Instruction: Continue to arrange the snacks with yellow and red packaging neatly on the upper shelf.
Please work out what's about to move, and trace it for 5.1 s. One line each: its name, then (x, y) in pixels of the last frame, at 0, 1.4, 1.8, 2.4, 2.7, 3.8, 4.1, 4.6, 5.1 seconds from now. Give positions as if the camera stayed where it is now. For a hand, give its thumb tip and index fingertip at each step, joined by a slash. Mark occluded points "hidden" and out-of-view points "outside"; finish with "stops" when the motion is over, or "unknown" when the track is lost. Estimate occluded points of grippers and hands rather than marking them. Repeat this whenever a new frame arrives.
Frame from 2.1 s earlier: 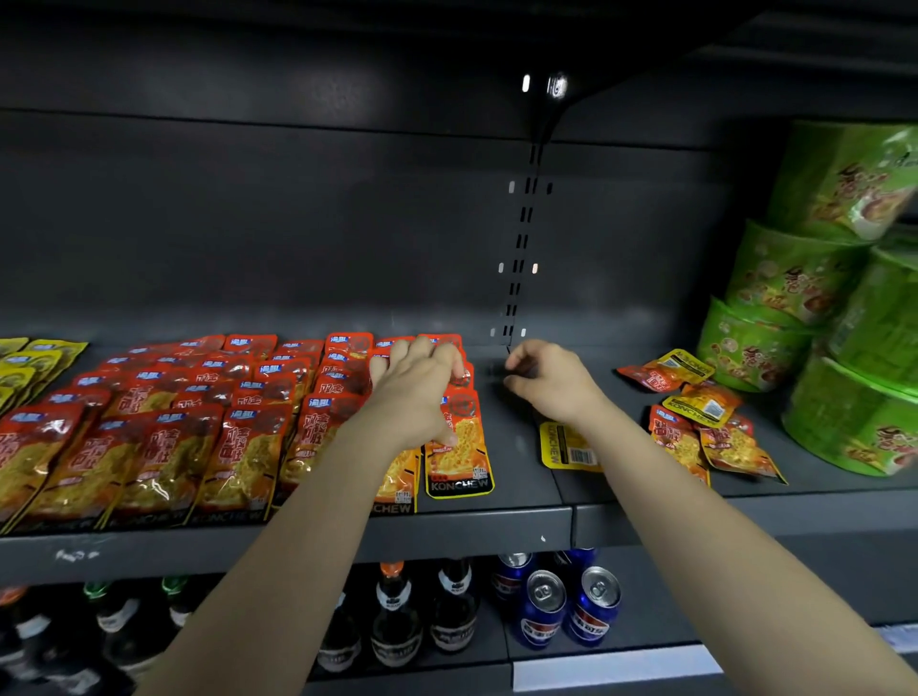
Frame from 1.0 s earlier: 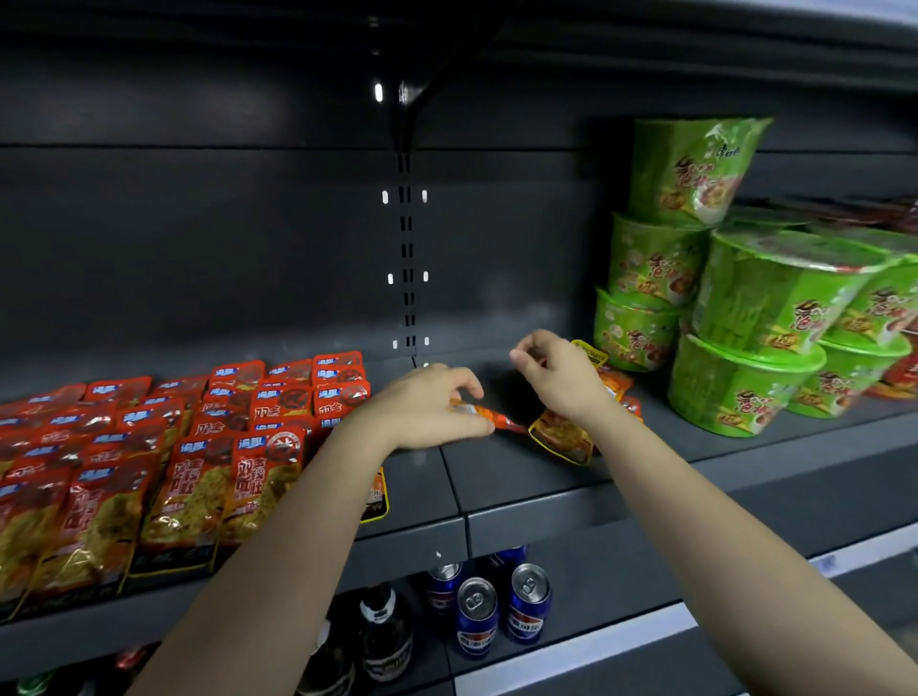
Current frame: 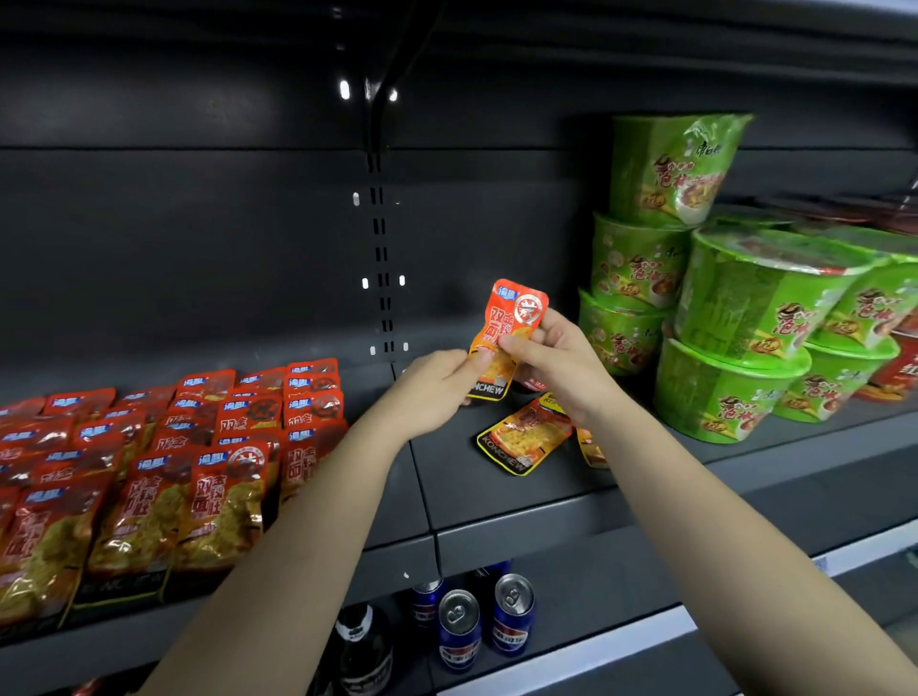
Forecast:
red and yellow snack packet: (505, 337) (469, 352) (398, 390) (318, 486) (314, 492) (313, 510) stops
red and yellow snack packet: (526, 433) (360, 375) (281, 359) (229, 381) (226, 386) (311, 348) (338, 341) (373, 376) (362, 381)
left hand: (491, 349)/(481, 386) (387, 377)/(368, 309) (302, 354)/(287, 311) (255, 370)/(242, 328) (250, 379)/(240, 334) (345, 340)/(327, 311) (345, 313)/(340, 311) (317, 346)/(309, 332) (295, 357)/(286, 342)
right hand: (497, 344)/(499, 327) (461, 342)/(471, 318) (376, 365)/(385, 347) (308, 442)/(307, 427) (301, 456)/(305, 442) (328, 365)/(341, 328) (355, 343)/(367, 306) (371, 370)/(383, 336) (366, 372)/(375, 344)

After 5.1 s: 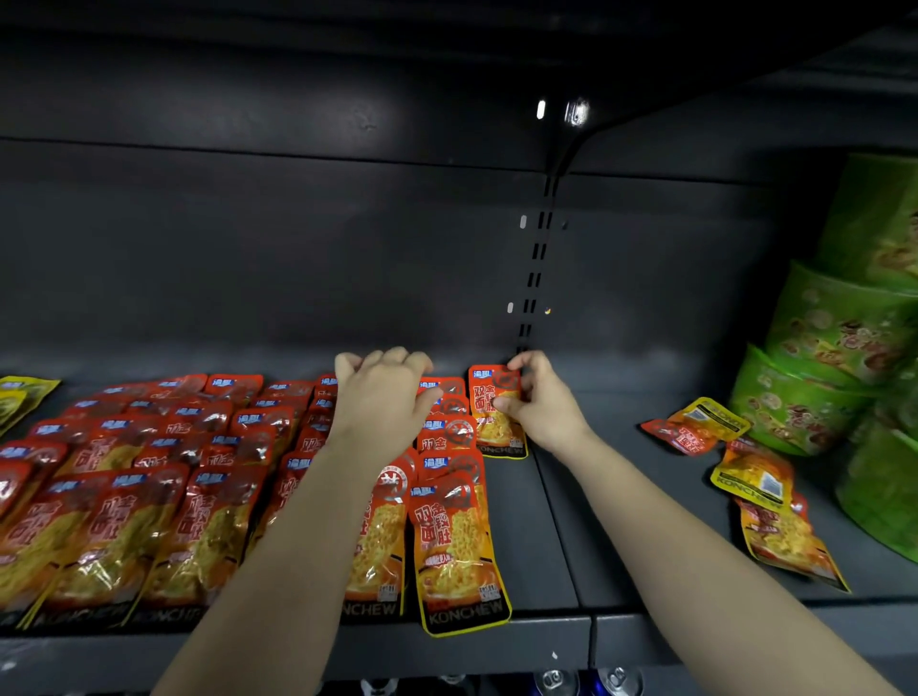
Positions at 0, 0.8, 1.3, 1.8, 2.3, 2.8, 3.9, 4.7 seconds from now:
red and yellow snack packet: (455, 554) (455, 554) (453, 552) (452, 540) (453, 538) (453, 534) (465, 532) (465, 532)
left hand: (438, 376)/(428, 358) (435, 372)/(436, 361) (460, 429)/(454, 431) (456, 436)/(437, 452) (459, 434)/(453, 449) (436, 418)/(439, 414) (645, 412)/(640, 394) (706, 444)/(677, 393)
right hand: (497, 399)/(510, 371) (503, 389)/(520, 389) (456, 535)/(466, 470) (446, 559)/(455, 465) (448, 559)/(461, 471) (451, 575)/(466, 495) (690, 407)/(699, 411) (723, 403)/(708, 397)

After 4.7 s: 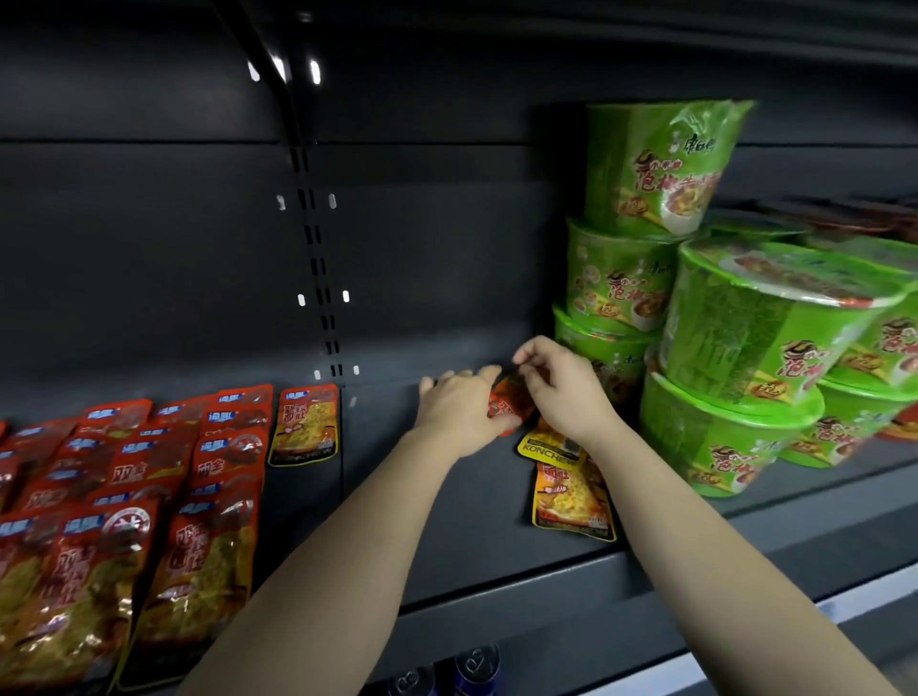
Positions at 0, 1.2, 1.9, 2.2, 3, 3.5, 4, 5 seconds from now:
red and yellow snack packet: (514, 397) (544, 345) (546, 345) (546, 348) (520, 341) (404, 370) (337, 415) (276, 456)
red and yellow snack packet: (552, 443) (552, 443) (539, 445) (529, 422) (423, 358) (274, 363) (153, 383) (110, 386)
left hand: (520, 413)/(497, 365) (552, 416)/(522, 416) (548, 438)/(555, 430) (542, 452)/(515, 425) (431, 370)/(419, 350) (301, 364)/(294, 336) (210, 377)/(198, 350) (189, 378)/(181, 357)
right hand: (531, 369)/(516, 366) (545, 346)/(559, 325) (546, 346)/(563, 326) (543, 348)/(560, 327) (518, 336)/(543, 304) (401, 355)/(414, 344) (346, 397)/(348, 384) (288, 435)/(320, 388)

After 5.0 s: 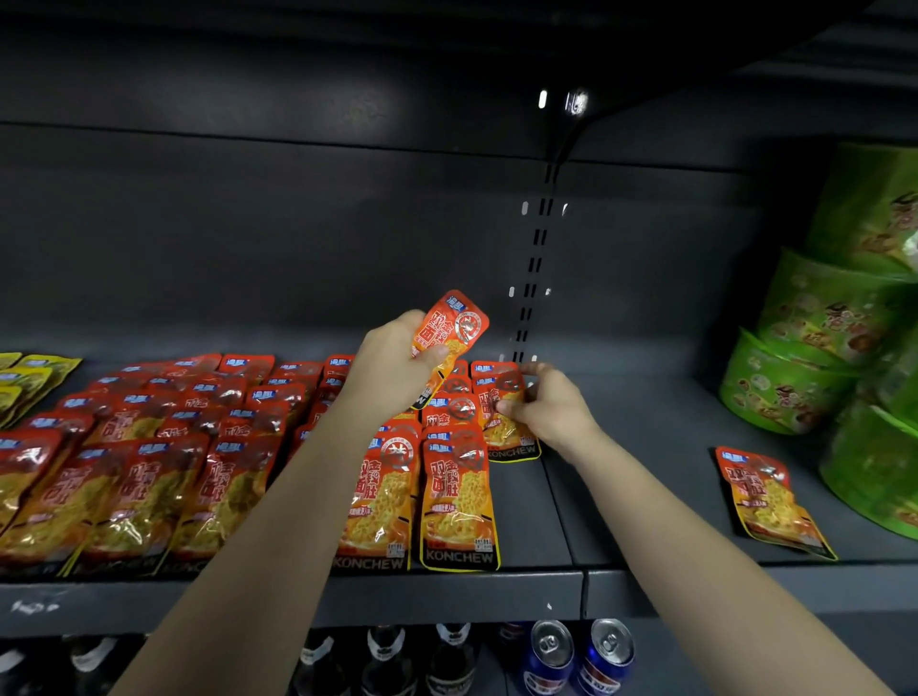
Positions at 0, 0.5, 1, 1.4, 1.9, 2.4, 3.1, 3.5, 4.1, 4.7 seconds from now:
red and yellow snack packet: (506, 419) (513, 397) stops
red and yellow snack packet: (445, 342) (460, 356) (536, 417) (532, 441) (529, 444) (527, 427) stops
red and yellow snack packet: (770, 501) (770, 501) (770, 501) (770, 501) (770, 501) (770, 501) (763, 494) (625, 451) (525, 469) (526, 484)
left hand: (449, 344)/(434, 326) (469, 347)/(457, 309) (538, 412)/(534, 352) (529, 440)/(529, 373) (526, 430)/(532, 377) (653, 428)/(644, 386) (673, 431)/(668, 391) (565, 379)/(561, 344) (480, 375)/(475, 338) (463, 378)/(459, 341)
right hand: (493, 405)/(514, 370) (521, 374)/(538, 356) (581, 363)/(587, 356) (575, 372)/(582, 361) (583, 368)/(590, 359) (689, 404)/(695, 392) (711, 485)/(723, 428) (602, 425)/(606, 395) (516, 445)/(516, 427) (510, 436)/(537, 407)

